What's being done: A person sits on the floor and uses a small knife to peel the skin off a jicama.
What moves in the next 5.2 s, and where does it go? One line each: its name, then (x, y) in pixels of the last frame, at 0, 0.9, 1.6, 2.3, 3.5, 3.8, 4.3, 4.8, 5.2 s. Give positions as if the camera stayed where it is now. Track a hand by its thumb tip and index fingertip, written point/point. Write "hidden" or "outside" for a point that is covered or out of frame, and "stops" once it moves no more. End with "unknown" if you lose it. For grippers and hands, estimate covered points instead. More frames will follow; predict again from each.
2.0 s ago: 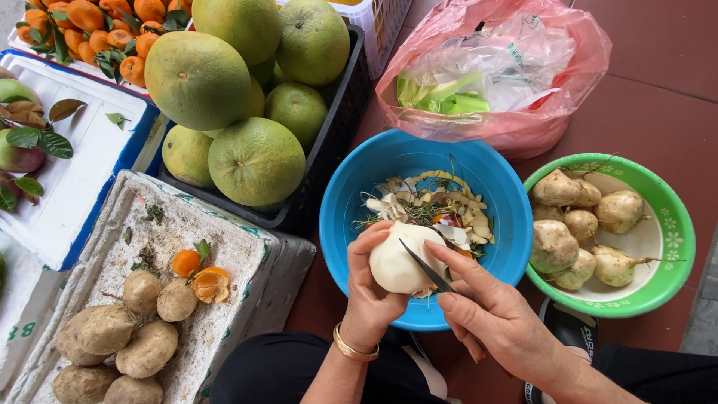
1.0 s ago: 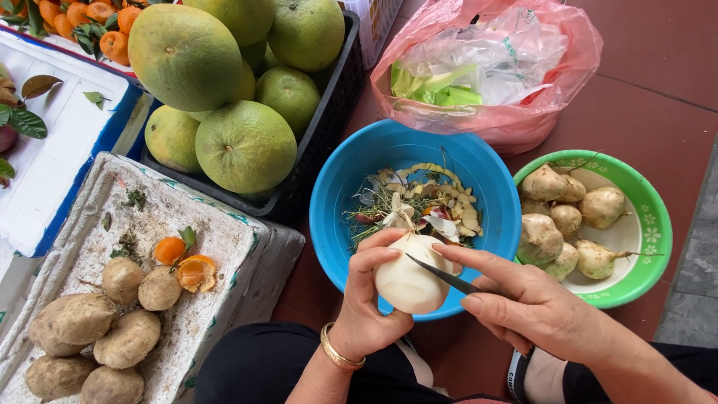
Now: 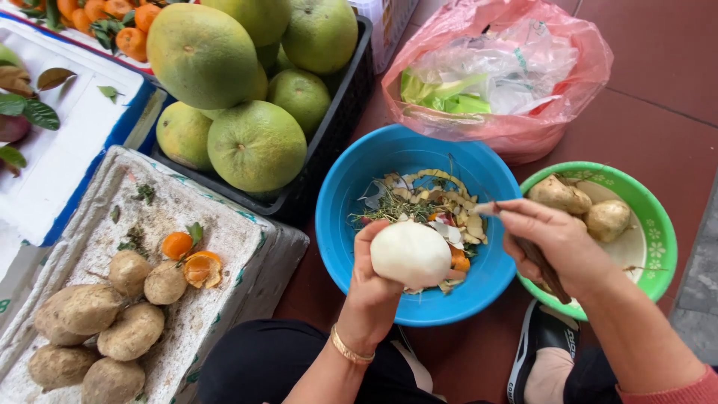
peeled white jicama: (411, 255) (387, 224) (389, 222) (404, 233) (403, 245) (409, 251) (409, 256) (404, 230) (397, 236)
small dark knife: (525, 247) (421, 247) (469, 228) (443, 247) (449, 247) (465, 264) (495, 249) (440, 257) (432, 244)
left hand: (407, 283)/(384, 223) (391, 249)/(376, 212) (389, 246)/(370, 211) (401, 261)/(394, 208) (404, 278)/(389, 212) (406, 286)/(396, 208) (389, 273)/(402, 219) (390, 254)/(394, 203) (391, 269)/(380, 208)
right hand: (509, 215)/(487, 211) (419, 268)/(418, 213) (468, 208)/(457, 187) (453, 271)/(437, 214) (460, 261)/(438, 234) (473, 277)/(442, 218) (493, 224)/(470, 204) (442, 282)/(435, 221) (439, 264)/(417, 222)

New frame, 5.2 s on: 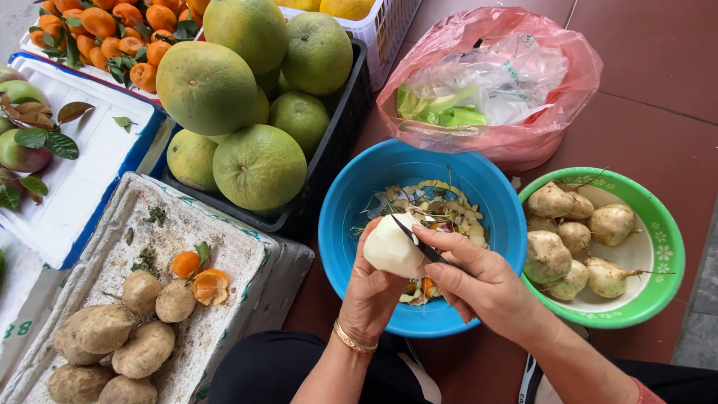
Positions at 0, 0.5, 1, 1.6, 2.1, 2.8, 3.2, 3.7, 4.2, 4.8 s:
peeled white jicama: (396, 246) (387, 255) (383, 257) (377, 245) (373, 251) (376, 249) (374, 249) (383, 251) (379, 252) (369, 245)
small dark knife: (430, 252) (428, 259) (472, 252) (400, 270) (470, 257) (411, 271) (412, 259) (442, 284) (409, 266) (467, 260)
left hand: (390, 279)/(379, 219) (384, 288)/(369, 226) (355, 274)/(384, 231) (371, 276)/(363, 236) (350, 274)/(375, 228) (350, 265)/(383, 231) (349, 267)/(376, 230) (361, 273)/(375, 219) (380, 279)/(364, 222) (329, 243)/(377, 226)
right hand: (436, 273)/(414, 231) (428, 279)/(410, 240) (476, 248)/(456, 194) (401, 291)/(392, 245) (463, 235)/(443, 197) (414, 291)/(399, 237) (417, 276)/(398, 241) (430, 268)/(403, 238) (408, 284)/(395, 248) (457, 247)/(446, 217)

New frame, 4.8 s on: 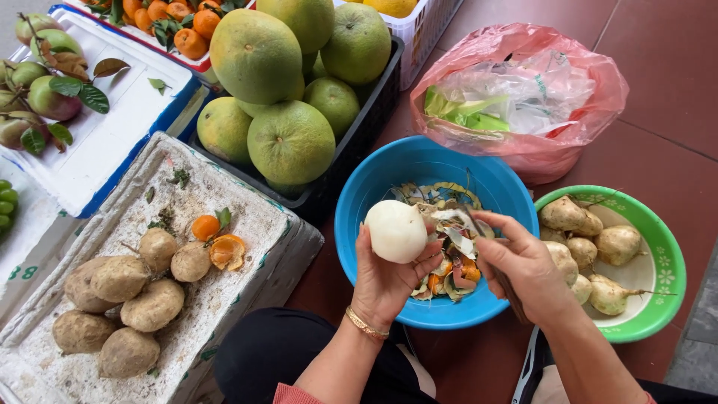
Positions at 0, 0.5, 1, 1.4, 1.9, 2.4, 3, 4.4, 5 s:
peeled white jicama: (396, 231) (401, 231) (402, 232) (404, 236) (404, 235) (407, 236) (412, 245) (414, 245) (397, 244)
small dark knife: (492, 256) (428, 255) (436, 250) (444, 243) (448, 256) (431, 258) (442, 250) (456, 259) (495, 249)
left hand: (359, 223)/(404, 214) (369, 226)/(401, 212) (373, 227)/(401, 211) (375, 233)/(392, 209) (367, 219)/(416, 216) (373, 223)/(415, 215) (378, 225)/(423, 236) (418, 272)/(402, 206) (363, 235)/(416, 223)
right hand: (485, 242)/(476, 212) (428, 279)/(420, 231) (436, 268)/(427, 219) (447, 251)/(434, 225) (452, 274)/(444, 214) (433, 278)/(424, 225) (445, 263)/(433, 213) (451, 255)/(439, 219) (500, 226)/(483, 198)

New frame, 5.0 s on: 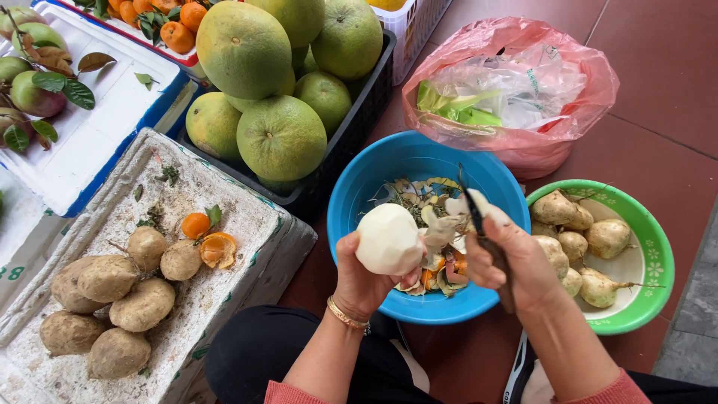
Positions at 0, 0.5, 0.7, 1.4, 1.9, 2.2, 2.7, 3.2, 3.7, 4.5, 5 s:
peeled white jicama: (388, 239) (393, 233) (393, 232) (389, 238) (397, 245) (398, 251) (389, 260) (394, 229) (393, 217) (433, 212) (417, 202)
small dark knife: (486, 242) (437, 256) (428, 258) (478, 260) (432, 245) (486, 239) (498, 251) (513, 230) (483, 233) (558, 226) (488, 250)
left hand: (353, 231)/(407, 218) (362, 227)/(402, 213) (364, 229)/(393, 207) (357, 224)/(410, 214) (366, 223)/(418, 228) (366, 224)/(426, 225) (364, 224)/(426, 206) (357, 219)/(407, 209) (372, 225)/(376, 196) (400, 207)/(438, 184) (379, 199)/(417, 177)
right hand: (490, 219)/(473, 191) (443, 279)/(433, 212) (434, 281)/(426, 224) (471, 247)/(450, 221) (432, 267)/(423, 227) (485, 226)/(468, 199) (496, 237)/(485, 231) (528, 216)/(498, 191) (490, 222)/(478, 226) (560, 228)/(552, 180) (488, 247)/(484, 262)

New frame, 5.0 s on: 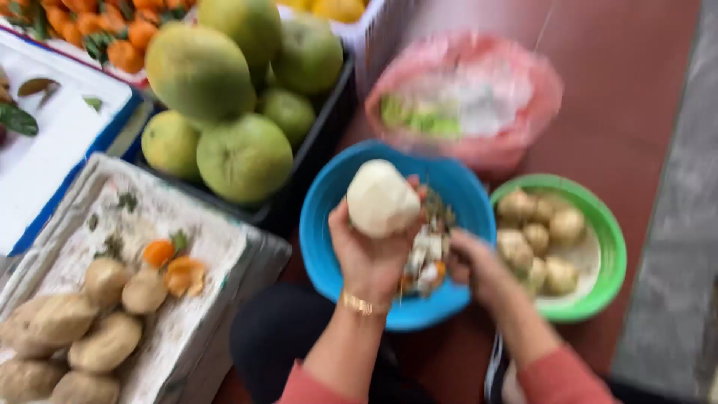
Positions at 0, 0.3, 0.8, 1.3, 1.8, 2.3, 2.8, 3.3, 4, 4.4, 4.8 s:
peeled white jicama: (381, 199) (389, 201) (420, 215) (453, 221) (489, 244) (503, 259) (513, 264) (506, 265) (524, 278) (552, 289) (564, 283)
small dark knife: (454, 241) (493, 237) (523, 253) (554, 287) (570, 293) (572, 308) (565, 313) (568, 317) (574, 336) (594, 352) (609, 352)
left hand: (343, 198)/(380, 174) (352, 194)/(387, 178) (383, 198)/(421, 186) (417, 215)/(453, 196) (484, 266)/(475, 206) (475, 239)/(489, 215) (483, 235)/(507, 238) (474, 232)/(503, 238) (522, 292)/(519, 242) (556, 297)/(532, 251) (571, 293)/(546, 245)
right hand: (454, 238)/(451, 253) (508, 220)/(468, 209) (524, 268)/(541, 216) (565, 288)/(549, 236) (585, 301)/(564, 242) (588, 317)/(562, 256) (576, 311)/(554, 252) (580, 315)/(559, 257) (588, 339)/(567, 273) (606, 351)/(602, 283) (623, 352)/(622, 282)

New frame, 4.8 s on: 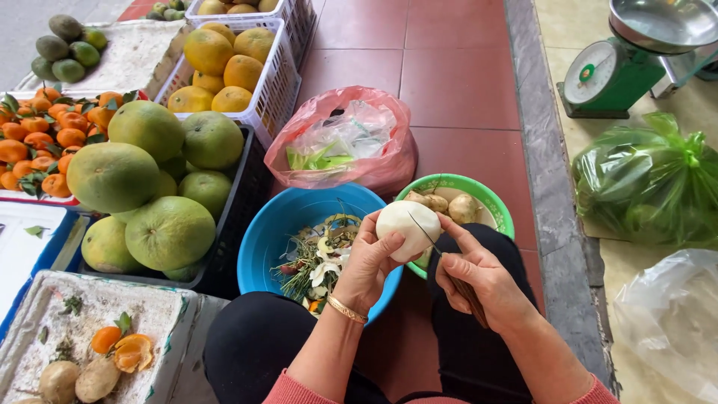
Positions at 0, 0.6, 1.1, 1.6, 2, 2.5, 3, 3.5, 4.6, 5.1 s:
peeled white jicama: (407, 230) (470, 225) (644, 263) (647, 278) (661, 283) (679, 301) (679, 287) (679, 284) (687, 281) (690, 281)
small dark knife: (447, 265) (511, 254) (683, 318) outside outside outside outside (717, 330) (709, 324) (694, 332)
left hand: (405, 232)/(393, 210) (464, 230)/(456, 206) (643, 261)/(622, 246) (654, 267)/(624, 267) (652, 254)/(655, 280) (674, 276)/(654, 285) (684, 281)/(653, 270) (683, 282)/(654, 268) (688, 288)/(664, 260) (706, 301)/(670, 260)
right hand: (447, 258)/(440, 215) (526, 261)/(511, 221) (701, 307)/(677, 272) outside outside outside outside/(711, 298) outside/(711, 296) outside/(712, 295) (703, 317)/(705, 300)

